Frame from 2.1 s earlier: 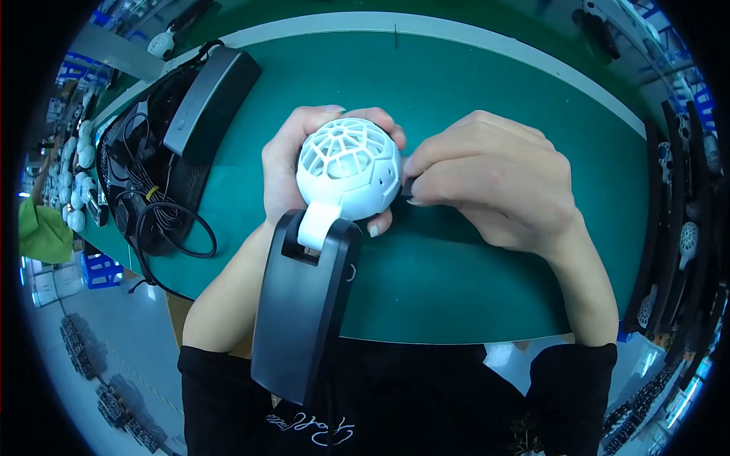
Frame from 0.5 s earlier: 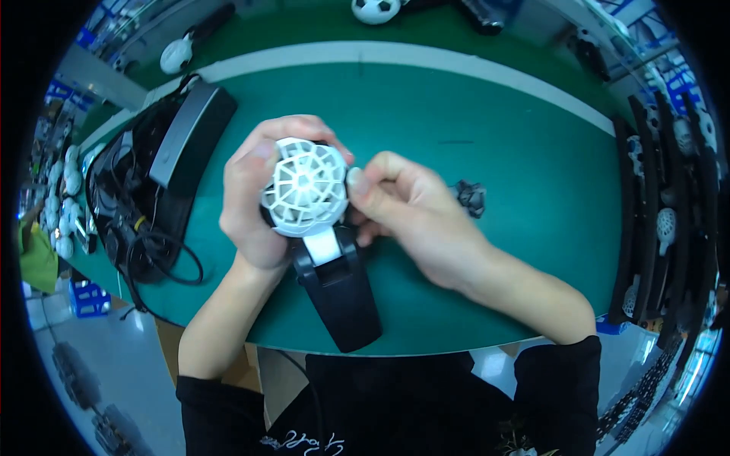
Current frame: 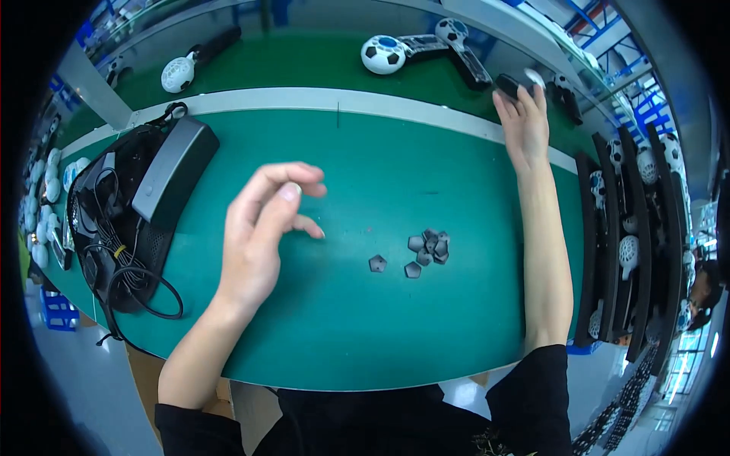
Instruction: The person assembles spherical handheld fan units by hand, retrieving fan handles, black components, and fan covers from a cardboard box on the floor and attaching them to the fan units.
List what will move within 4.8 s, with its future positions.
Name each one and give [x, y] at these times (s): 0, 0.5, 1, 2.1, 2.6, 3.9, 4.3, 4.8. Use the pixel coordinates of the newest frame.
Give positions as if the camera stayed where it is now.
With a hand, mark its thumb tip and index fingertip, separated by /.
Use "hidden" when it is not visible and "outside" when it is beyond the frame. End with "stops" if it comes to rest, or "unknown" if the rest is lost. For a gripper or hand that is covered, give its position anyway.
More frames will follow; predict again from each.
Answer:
white ball fan with black handle: [519, 84] [548, 105] [548, 105] hidden hidden hidden hidden hidden
white ball fan with black handle: [463, 52] [486, 59] [232, 221] [262, 346] [232, 372] [244, 360] [247, 344] [233, 340]
left hand: [288, 183]/[309, 174] [320, 222]/[339, 214] [155, 176]/[268, 123] [332, 195]/[385, 241] [352, 208]/[384, 255] [352, 218]/[365, 239] [332, 202]/[348, 218] [307, 195]/[326, 203]
right hand: [517, 85]/[514, 77] [500, 72]/[492, 82] [371, 241]/[365, 237] [377, 263]/[355, 247] [383, 257]/[371, 242] [416, 239]/[414, 216] [441, 249]/[433, 234] [428, 216]/[421, 205]

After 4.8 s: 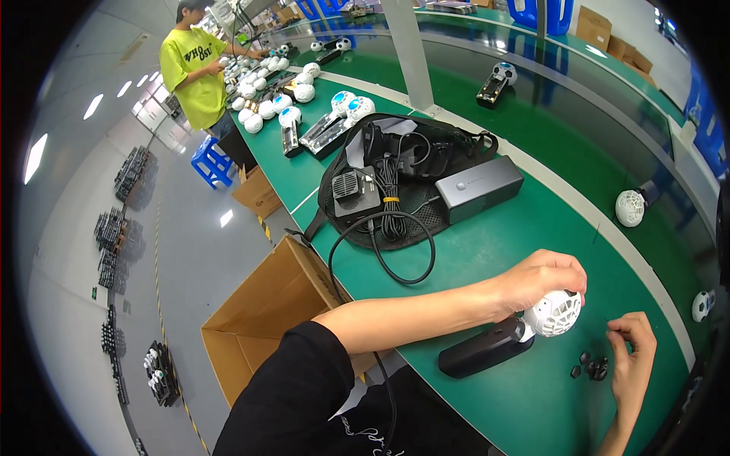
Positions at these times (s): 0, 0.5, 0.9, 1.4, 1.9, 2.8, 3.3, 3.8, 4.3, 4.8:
white ball fan with black handle: [516, 333] [517, 334] [516, 332] [513, 352] [513, 343] [518, 333] [515, 318] [540, 328] [525, 285] [507, 241]
small black pentagon piece: hidden hidden hidden [580, 330] [576, 313] hidden hidden hidden hidden hidden
left hand: [576, 281]/[579, 292] [581, 279]/[581, 294] [581, 276]/[577, 294] [584, 307]/[587, 296] [575, 282]/[585, 293] [567, 283]/[578, 276] [559, 260]/[572, 260] [583, 279]/[593, 275] [561, 281]/[570, 254] [533, 215]/[552, 189]
right hand: [608, 340]/[610, 330] [603, 339]/[604, 333] [599, 339]/[600, 331] [574, 336]/[576, 328] [581, 321]/[582, 312] [615, 306]/[604, 300] [594, 320]/[590, 313] [620, 314]/[620, 311] [559, 303]/[553, 309] [533, 387]/[529, 386]

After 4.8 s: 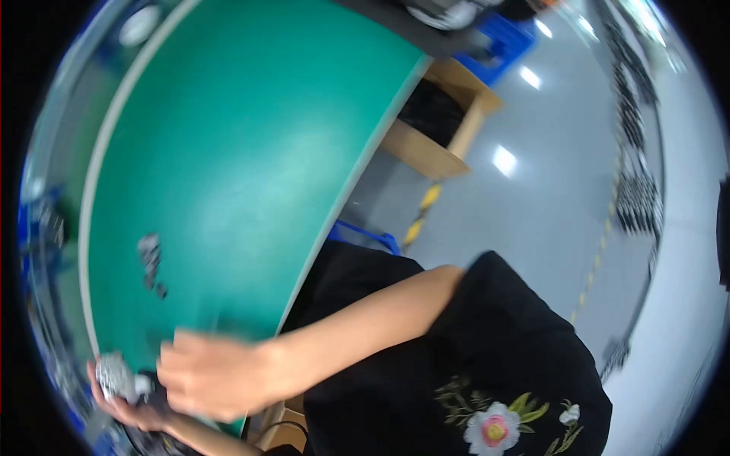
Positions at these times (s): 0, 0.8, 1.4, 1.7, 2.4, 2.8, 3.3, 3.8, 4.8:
white ball fan with black handle: [135, 385] [186, 301] [208, 373] [216, 369] [200, 374] [194, 376] [189, 390] [164, 405] [172, 369]
small black pentagon piece: hidden hidden [155, 384] [150, 385] [144, 374] [142, 373] [146, 370] hidden hidden
left hand: [110, 390]/[92, 361] [125, 341]/[128, 329] [120, 366]/[121, 364] [123, 364]/[124, 358] [125, 393]/[125, 380] [129, 392]/[126, 373] [133, 404]/[132, 387] [132, 411]/[129, 390] [111, 367]/[106, 336]
right hand: [185, 386]/[190, 380] [186, 186]/[179, 180] [161, 379]/[162, 394] [154, 379]/[147, 392] [138, 380]/[147, 367] [137, 376]/[142, 362] [137, 371]/[150, 364] [145, 352]/[147, 339] [110, 339]/[103, 348]

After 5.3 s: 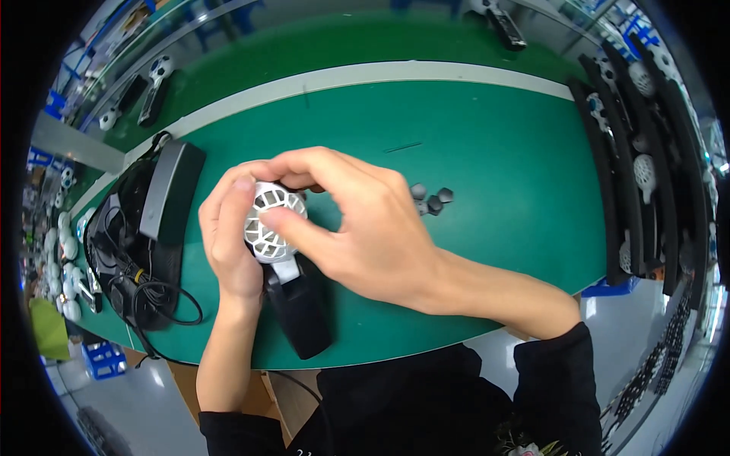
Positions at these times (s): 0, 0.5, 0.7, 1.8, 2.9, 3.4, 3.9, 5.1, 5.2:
white ball fan with black handle: [286, 269] [307, 323] [303, 333] [292, 176] [480, 7] [480, 7] [480, 7] hidden hidden
cardboard box of black pieces: [557, 311] [557, 311] [557, 311] [557, 311] [557, 311] [557, 311] [557, 311] [534, 295] [533, 291]
left hand: [247, 187]/[278, 171] [259, 235]/[269, 200] [241, 233]/[256, 202] [184, 145]/[195, 118] [279, 191]/[288, 182] [299, 241]/[306, 235] [345, 322]/[357, 322] [231, 421]/[218, 418] [236, 432]/[224, 428]
right hand: [287, 212]/[274, 173] [286, 254]/[299, 193] [272, 275]/[292, 214] [284, 195]/[281, 163] unknown

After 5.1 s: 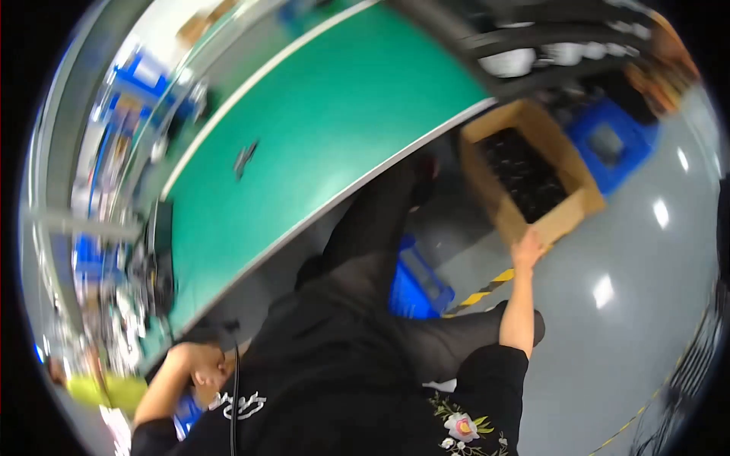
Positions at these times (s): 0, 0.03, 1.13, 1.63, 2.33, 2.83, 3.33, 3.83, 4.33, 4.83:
cardboard box of black pieces: [528, 174] [524, 171] [505, 187] stops
handful of black pentagon pieces: hidden hidden hidden hidden hidden [487, 212] [522, 191] [554, 157] [283, 74] [270, 110]
left hand: [232, 366]/[225, 368] [242, 381]/[236, 383] [467, 221]/[469, 209] [506, 196]/[504, 197] [488, 191]/[482, 196] [488, 191]/[483, 202] [528, 177]/[531, 178] [556, 135]/[562, 134] [261, 70]/[271, 65] [270, 77]/[268, 72]
right hand: [517, 232]/[526, 222] [519, 233]/[526, 225] [485, 251]/[491, 255] [515, 214]/[511, 218] [510, 217]/[501, 224] [504, 204]/[494, 203] [540, 189]/[531, 184] [583, 164]/[568, 146] [298, 50]/[284, 64] [293, 60]/[289, 70]

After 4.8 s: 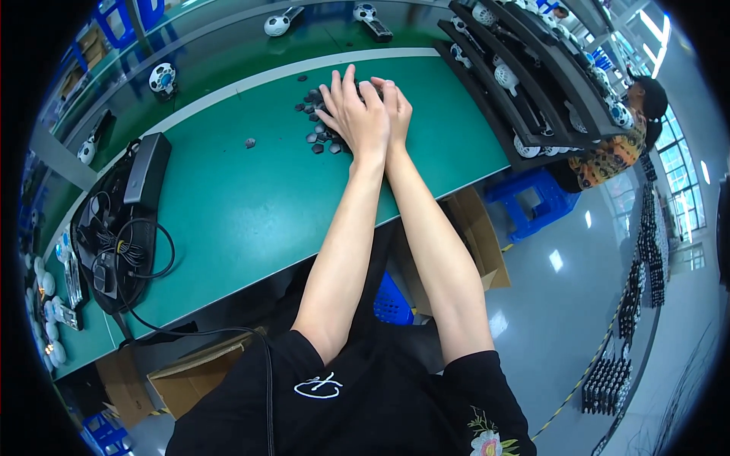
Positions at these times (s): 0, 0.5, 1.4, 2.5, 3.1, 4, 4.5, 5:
handful of black pentagon pieces: [333, 112] [358, 120] stops
handful of black pentagon pieces: hidden hidden hidden [463, 244] [483, 247] [496, 244] [507, 239] [530, 231]
left hand: [365, 85]/[354, 75] [466, 144]/[478, 137] [432, 233]/[424, 226] [465, 233]/[461, 237] [484, 236]/[480, 241] [497, 231]/[493, 237] [508, 225]/[504, 233] [531, 219]/[527, 225]
right hand: [391, 84]/[371, 86] [547, 182]/[533, 168] [453, 271]/[451, 281] [473, 246]/[465, 244] [495, 251]/[485, 248] [507, 248]/[498, 244] [519, 244]/[508, 240] [542, 239]/[532, 233]

